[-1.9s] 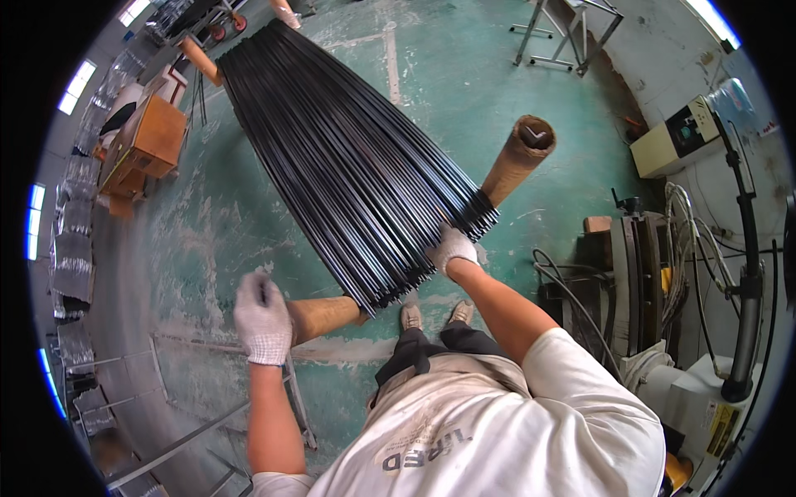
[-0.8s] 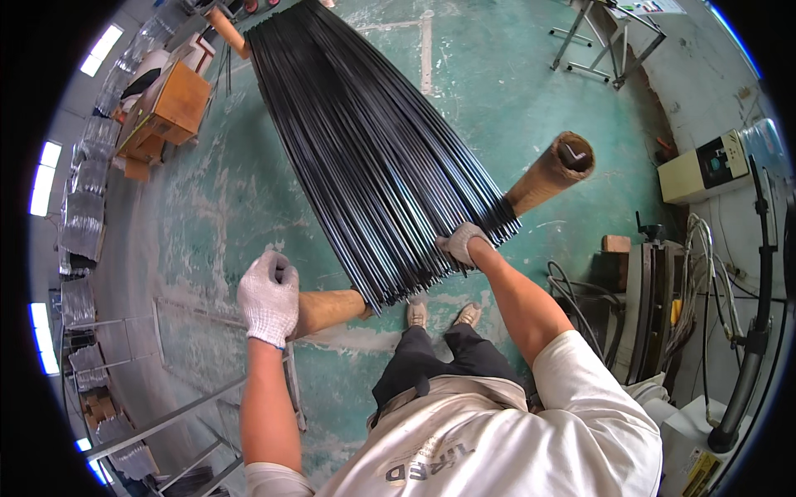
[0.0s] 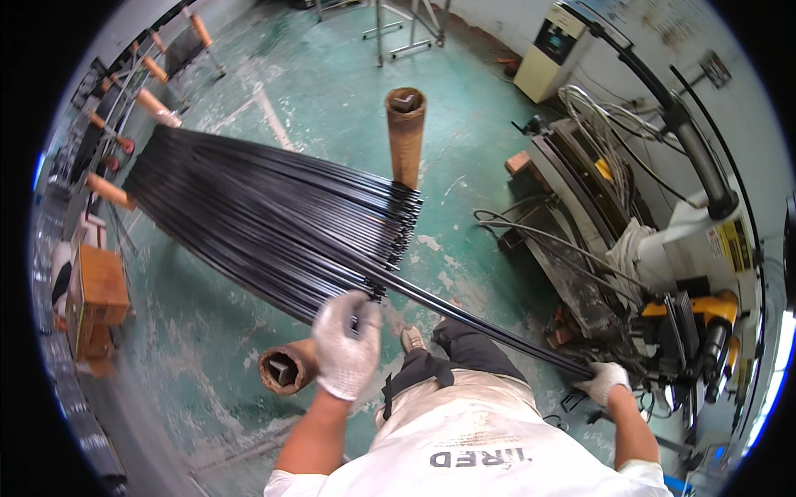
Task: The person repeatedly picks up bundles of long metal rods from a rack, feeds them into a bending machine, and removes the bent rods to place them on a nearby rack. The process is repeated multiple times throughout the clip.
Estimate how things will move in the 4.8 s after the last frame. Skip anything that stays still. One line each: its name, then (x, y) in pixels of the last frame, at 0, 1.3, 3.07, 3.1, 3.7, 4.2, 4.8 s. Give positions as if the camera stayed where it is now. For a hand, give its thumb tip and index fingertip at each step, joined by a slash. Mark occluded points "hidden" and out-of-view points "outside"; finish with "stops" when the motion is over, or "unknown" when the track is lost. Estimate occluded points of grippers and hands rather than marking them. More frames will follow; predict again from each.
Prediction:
bundle of long black metal rods: (373, 270) (673, 410) (696, 336) (695, 334) (680, 313) (708, 272) (705, 232)
left hand: (377, 305)/(369, 301) (660, 303)/(662, 298) (632, 198)/(634, 202) (635, 204)/(637, 207) (656, 240)/(656, 243) (573, 129)/(579, 134) (561, 112)/(555, 104)
right hand: (574, 385)/(588, 374) (656, 431)/(657, 422) (684, 373)/(684, 365) (684, 374)/(683, 367) (680, 384)/(678, 377) (614, 398)/(607, 398) (594, 382)/(590, 383)

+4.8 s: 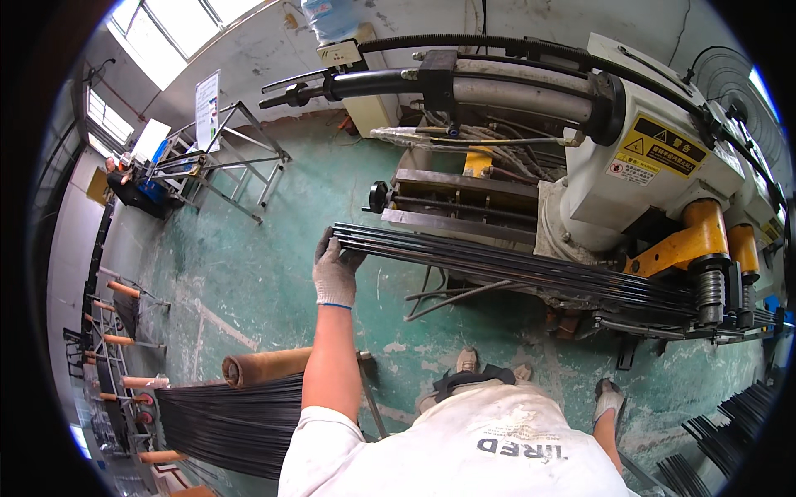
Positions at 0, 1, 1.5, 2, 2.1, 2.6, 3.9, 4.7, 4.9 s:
bundle of long black metal rods: (560, 275) (631, 285) (669, 293) (669, 293) (669, 293) (669, 293) (711, 320) (711, 305) (712, 329)
left hand: (334, 237)/(330, 226) (309, 249)/(331, 243) (507, 333)/(509, 325) (498, 304)/(503, 307) (491, 305)/(497, 308) (435, 255)/(436, 241) unknown
right hand: (606, 379)/(605, 379) (589, 378)/(587, 385) (633, 367)/(630, 372) (607, 402)/(606, 403) (603, 417)/(603, 418) (728, 366)/(729, 366) unknown

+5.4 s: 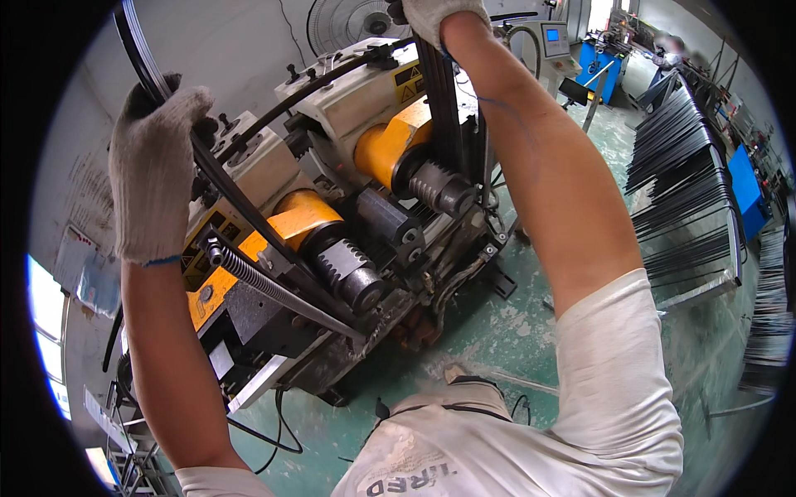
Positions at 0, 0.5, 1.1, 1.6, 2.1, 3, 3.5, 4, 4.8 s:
bundle of long black metal rods: (386, 292) (399, 261) (385, 254) (385, 256) (400, 302) outside hidden hidden hidden
left hand: (200, 107)/(194, 96) (212, 160)/(204, 147) (206, 198)/(196, 170) (222, 183)/(209, 168) (255, 203)/(248, 196) unknown
right hand: outside (451, 236)/(451, 230) (420, 221)/(412, 214) (421, 217)/(416, 218) (428, 236)/(427, 221) outside unknown

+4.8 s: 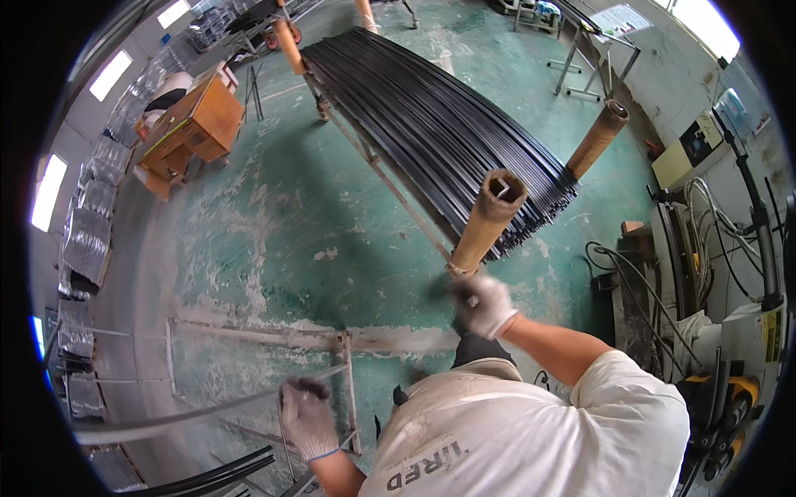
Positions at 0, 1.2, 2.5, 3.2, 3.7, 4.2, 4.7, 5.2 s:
bundle of long black metal rods: hidden hidden (458, 139) (465, 139) (500, 260) (591, 379) (689, 393) (716, 388)
left hand: (281, 391)/(292, 380) (494, 177)/(490, 172) (498, 176)/(496, 172) (505, 177)/(505, 171) (516, 280)/(514, 282) (569, 290)/(570, 302) (717, 309)/(716, 310) (727, 243)/(726, 249)
right hand: (456, 295)/(450, 287) (491, 217)/(492, 215) (499, 227)/(499, 229) (503, 227)/(512, 224) (603, 420)/(609, 421) (610, 451)/(611, 449) (658, 461)/(663, 456) (698, 459)/(697, 456)

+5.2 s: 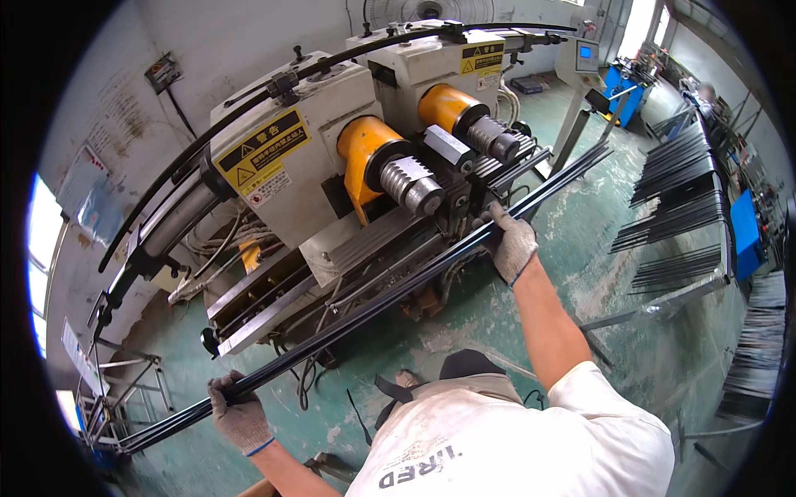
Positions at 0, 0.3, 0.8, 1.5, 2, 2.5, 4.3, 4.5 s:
bundle of long black metal rods: (392, 296) (394, 277) (401, 245) (382, 246) (384, 241) (376, 251) (374, 279) (406, 284)
left hand: (209, 389)/(214, 383) (224, 368)/(235, 363) (235, 339)/(244, 329) (229, 335)/(235, 323) (248, 322)/(253, 309) (280, 294)/(289, 284) (167, 407)/(179, 391) (211, 426)/(224, 409)
right hand: (496, 208)/(490, 210) (483, 202)/(480, 199) (473, 180)/(460, 179) (458, 181)/(447, 185) (485, 192)/(476, 191) (485, 227)/(483, 229) (433, 319)/(437, 327) (451, 311)/(455, 320)

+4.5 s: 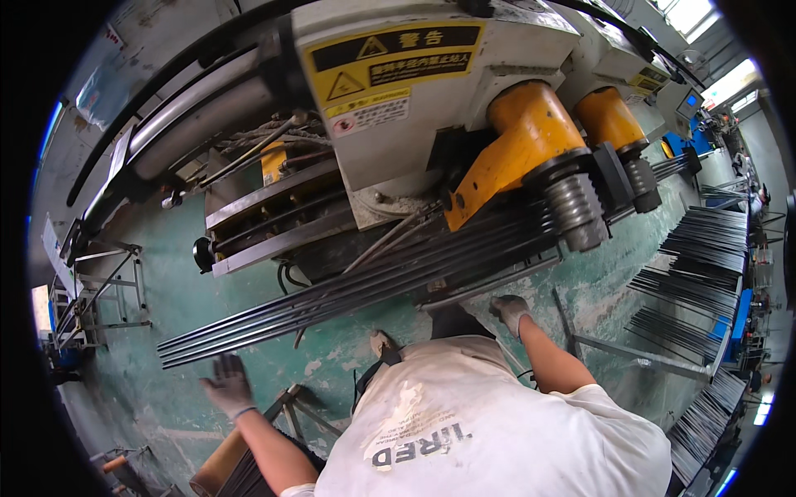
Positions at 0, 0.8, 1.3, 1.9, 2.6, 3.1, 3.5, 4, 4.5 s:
bundle of long black metal rods: (454, 252) (454, 252) (454, 252) (479, 201) (536, 206) (523, 209) (524, 206) stops
left hand: (201, 378)/(215, 356) (338, 311)/(346, 311) (306, 361)/(322, 354) (211, 301)/(242, 254) (679, 12)/outside (720, 73)/(695, 41) (718, 67)/(696, 45) (715, 64)/(693, 39) (715, 37)/outside
right hand: (493, 299)/(492, 307) (487, 286)/(490, 288) (525, 321)/(525, 321) (600, 231)/(590, 224) (599, 167)/(594, 157) (595, 168)/(588, 158) stops

